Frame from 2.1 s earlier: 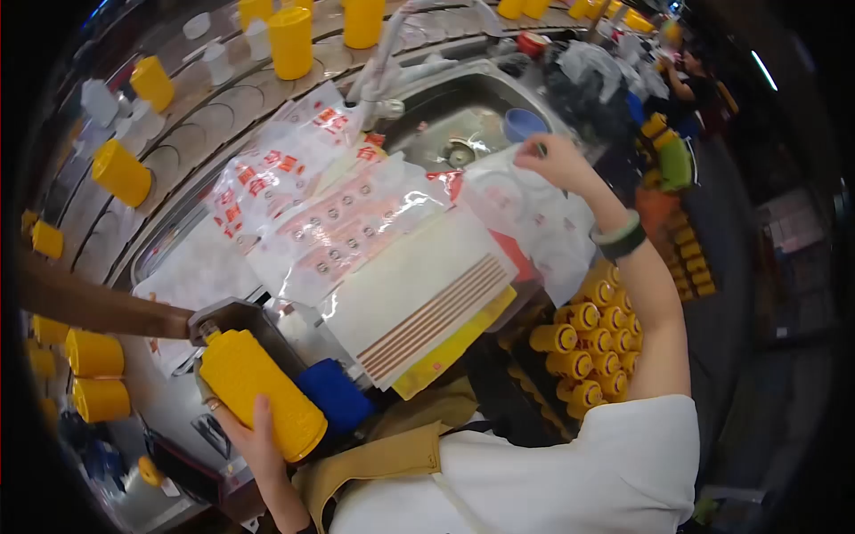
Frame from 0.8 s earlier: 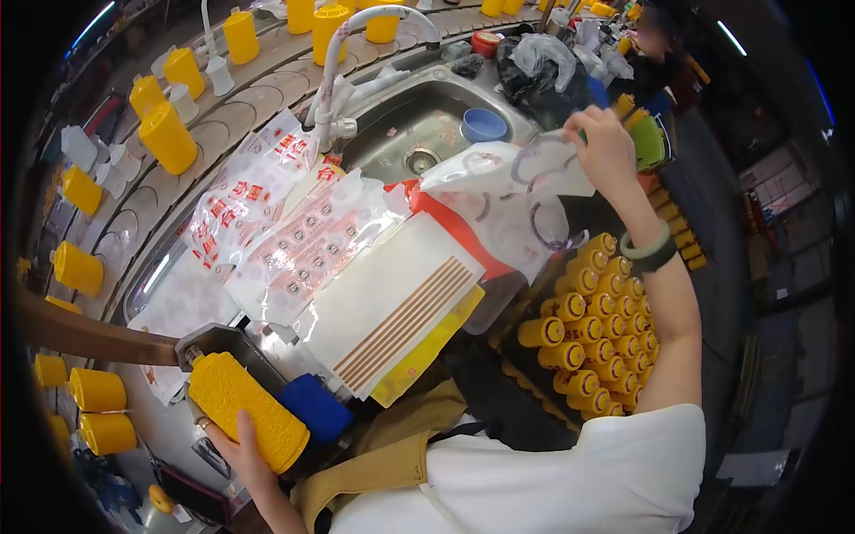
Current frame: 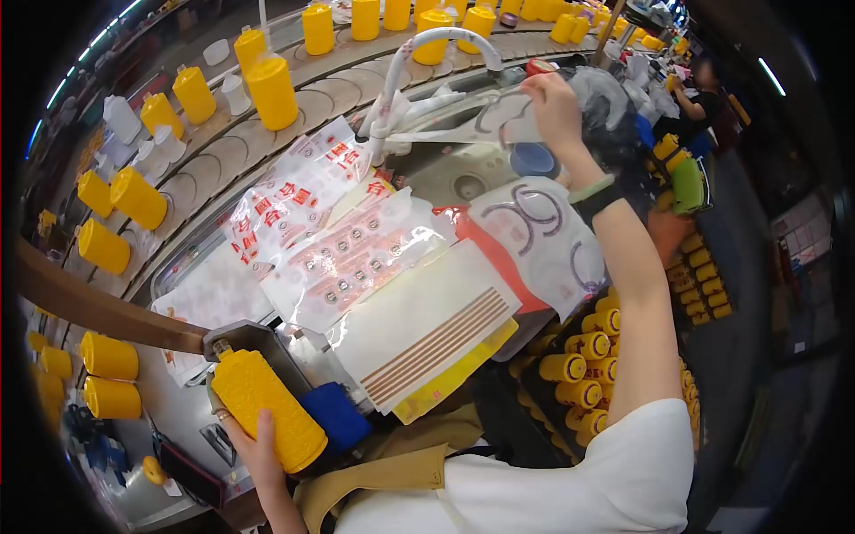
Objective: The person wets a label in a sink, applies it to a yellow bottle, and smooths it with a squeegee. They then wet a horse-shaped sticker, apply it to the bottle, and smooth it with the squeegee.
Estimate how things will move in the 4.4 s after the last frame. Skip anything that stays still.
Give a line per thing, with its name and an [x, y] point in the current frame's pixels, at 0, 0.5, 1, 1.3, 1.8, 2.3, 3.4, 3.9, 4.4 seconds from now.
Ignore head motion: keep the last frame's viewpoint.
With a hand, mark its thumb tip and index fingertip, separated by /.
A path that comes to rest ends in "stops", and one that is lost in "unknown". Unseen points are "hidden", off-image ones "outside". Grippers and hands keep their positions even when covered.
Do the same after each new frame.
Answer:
translucent cover sheet: [478, 124] [467, 156] [489, 153] [476, 148] [447, 172] [460, 163] [464, 171] stops
purple patterned curved decal: hidden hidden hidden hidden hidden hidden [518, 220] [501, 170] [435, 200]
small green squeegee: hidden hidden hidden hidden hidden hidden [521, 181] [523, 154] [461, 186]
right hand: [525, 87]/[525, 87] [491, 123]/[489, 122] [448, 183]/[457, 176] [432, 191]/[435, 184] [448, 172]/[453, 168] [480, 129]/[476, 127] [508, 194]/[506, 188] [500, 164]/[500, 164] [434, 190]/[435, 181]

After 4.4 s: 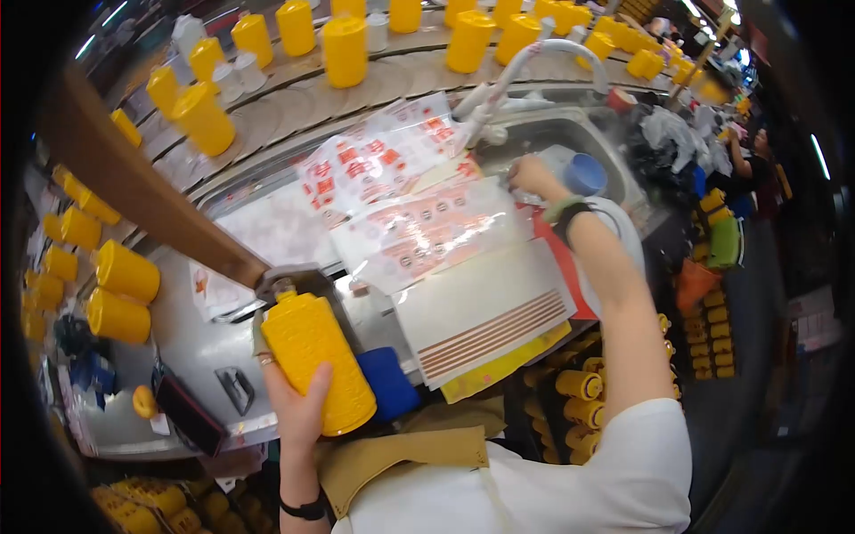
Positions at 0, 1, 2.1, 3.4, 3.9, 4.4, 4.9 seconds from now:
yellow embossed bottle: [317, 362] [304, 356] [283, 347] [292, 344] stops
purple patterned curved decal: [538, 193] [314, 251] [290, 281] [297, 287] [290, 306] [285, 301] [279, 306]
small green squeegee: [565, 187] [338, 259] [311, 249] [321, 254] [406, 243] [339, 307] [345, 304]
left hand: [323, 366]/[272, 323] [324, 358]/[259, 313] [312, 345]/[247, 312] [321, 343]/[270, 305] [310, 354]/[262, 314] [318, 351]/[269, 310] [319, 349]/[267, 308]
right hand: [512, 186]/[514, 178] [307, 283]/[305, 229] [288, 280]/[279, 235] [301, 282]/[286, 243] [383, 246]/[399, 243] [306, 308]/[299, 297] [299, 319]/[283, 299]

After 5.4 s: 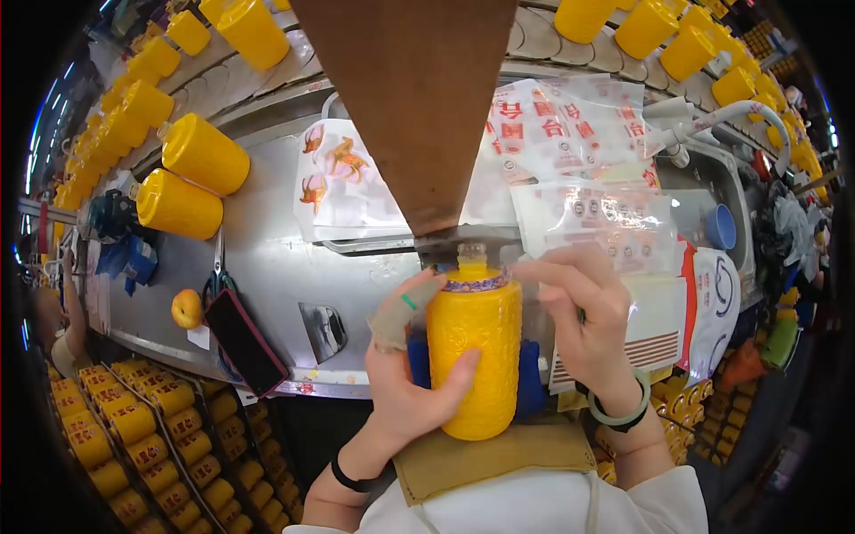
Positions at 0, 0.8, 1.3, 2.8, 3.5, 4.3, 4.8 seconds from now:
small green squeegee: [581, 316] [585, 315] [588, 314] hidden [555, 341] [555, 335] [577, 324]
left hand: [478, 352]/[434, 287] [506, 354]/[463, 291] [483, 357]/[434, 290] [491, 357]/[444, 286] [481, 357]/[444, 291] [482, 359]/[449, 296] [367, 320]/[458, 286]
right hand: [528, 294]/[523, 274] [506, 304]/[500, 281] [537, 294]/[533, 273] [509, 310]/[511, 285] [517, 317]/[497, 284] [513, 312]/[489, 286] [531, 303]/[508, 278]

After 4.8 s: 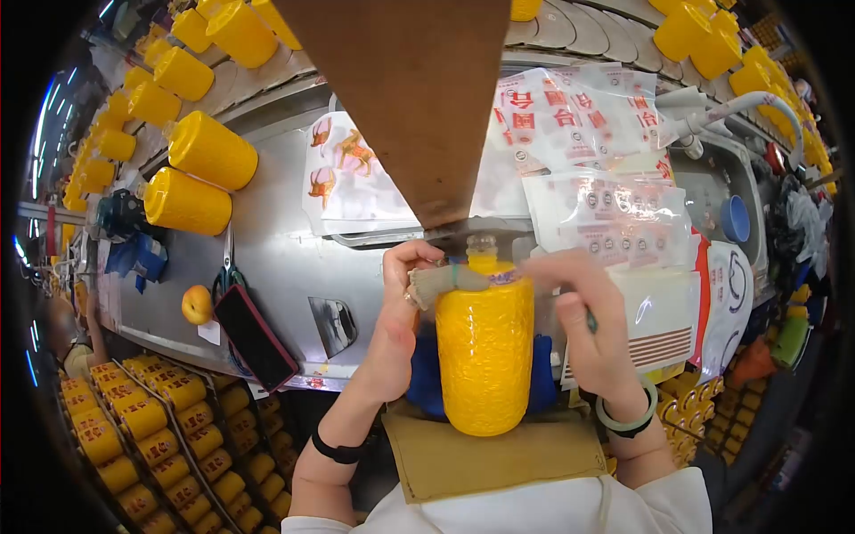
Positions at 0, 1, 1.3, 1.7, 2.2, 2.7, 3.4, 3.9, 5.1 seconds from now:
purple patterned curved decal: [500, 278] [501, 274] [503, 274] [502, 276] [507, 271] [514, 275] [503, 270] hidden [477, 273]
small green squeegee: [590, 320] [529, 419] [526, 416] [530, 405] [524, 433] [527, 438] [525, 417] [521, 436] [536, 413]
left hand: [374, 316]/[469, 280] [360, 276]/[440, 250] [361, 271]/[441, 250] [396, 276]/[444, 251] [414, 282]/[444, 248] [415, 287]/[459, 251] [368, 280]/[446, 251] [414, 292]/[442, 248] [478, 448]/[417, 323]
right hand: [543, 298]/[520, 272] [516, 404]/[517, 344] [519, 399]/[530, 337] [515, 386]/[540, 314] [530, 401]/[539, 335] [529, 403]/[526, 353] [525, 400]/[536, 327] [526, 411]/[525, 346] [510, 406]/[532, 334]

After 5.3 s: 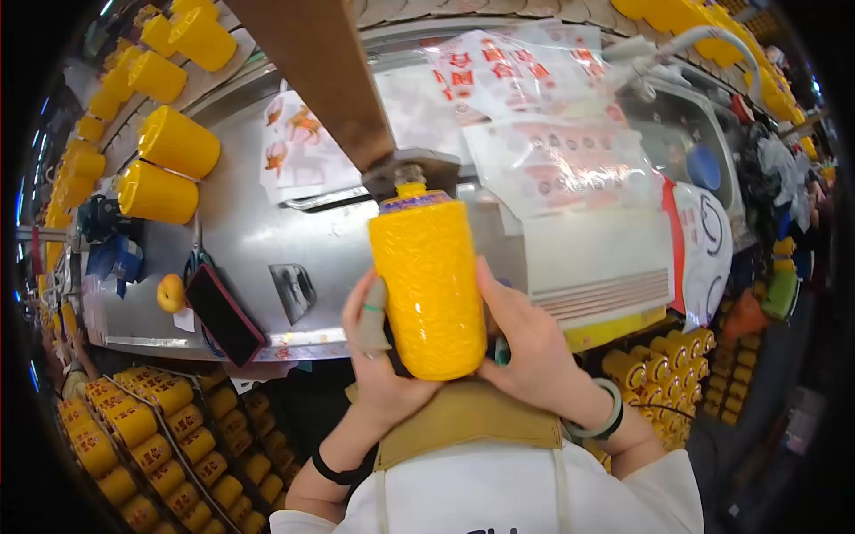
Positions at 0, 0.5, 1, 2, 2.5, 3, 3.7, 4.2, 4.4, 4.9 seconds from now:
thin brown stripe decal: [601, 283] [603, 278] [626, 207] [485, 374] [453, 373] [455, 371] [455, 371] [455, 372] [458, 368] [466, 367]
small green squeegee: [501, 351] [589, 264] [607, 214] [556, 384] [523, 378] [526, 375] [526, 374] [528, 373] [530, 373] [547, 368]
left hand: [468, 356]/[384, 274] [451, 356]/[386, 284] [458, 366]/[386, 300] [440, 353]/[386, 304] [440, 374]/[381, 305] [441, 374]/[383, 305] [435, 374]/[430, 375] [429, 375]/[438, 374] [430, 370]/[445, 373] [430, 366]/[441, 367]
right hand: [471, 362]/[480, 267] [562, 282]/[584, 264] [587, 219]/[592, 215] [496, 382]/[501, 374] [468, 376]/[479, 374] [473, 371]/[488, 370] [471, 371]/[486, 369] [472, 372]/[487, 370] [473, 373]/[486, 369] [494, 367]/[502, 361]

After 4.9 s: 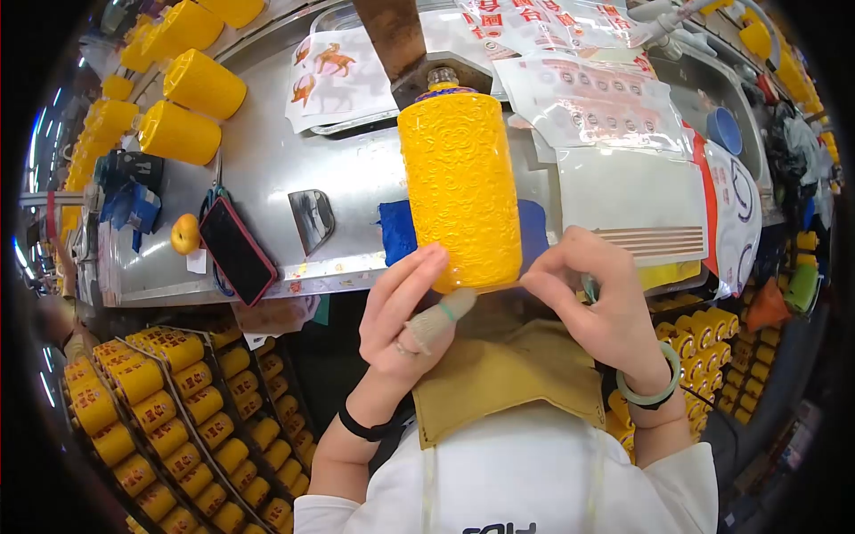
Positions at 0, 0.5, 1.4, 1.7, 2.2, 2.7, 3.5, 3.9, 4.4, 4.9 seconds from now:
small green squeegee: [589, 287] [587, 284] [584, 286] [586, 282] [583, 284] [584, 287] [580, 283] [581, 282] [576, 282] [571, 287]
left hand: [456, 288]/[469, 281] [469, 286]/[484, 283] [453, 284]/[459, 276] [473, 289]/[478, 274] [460, 288]/[471, 288] [448, 287]/[461, 278] [460, 282]/[471, 273] [448, 286]/[469, 287] [445, 287]/[460, 282] [454, 286]/[465, 285]
right hand: [530, 283]/[538, 279] [530, 281]/[538, 277] [526, 283]/[530, 278] [530, 281]/[536, 276] [526, 280]/[532, 275] [527, 284]/[533, 282] [525, 281]/[534, 277] [526, 282]/[535, 276] [518, 283]/[528, 280] [512, 285]/[527, 280]

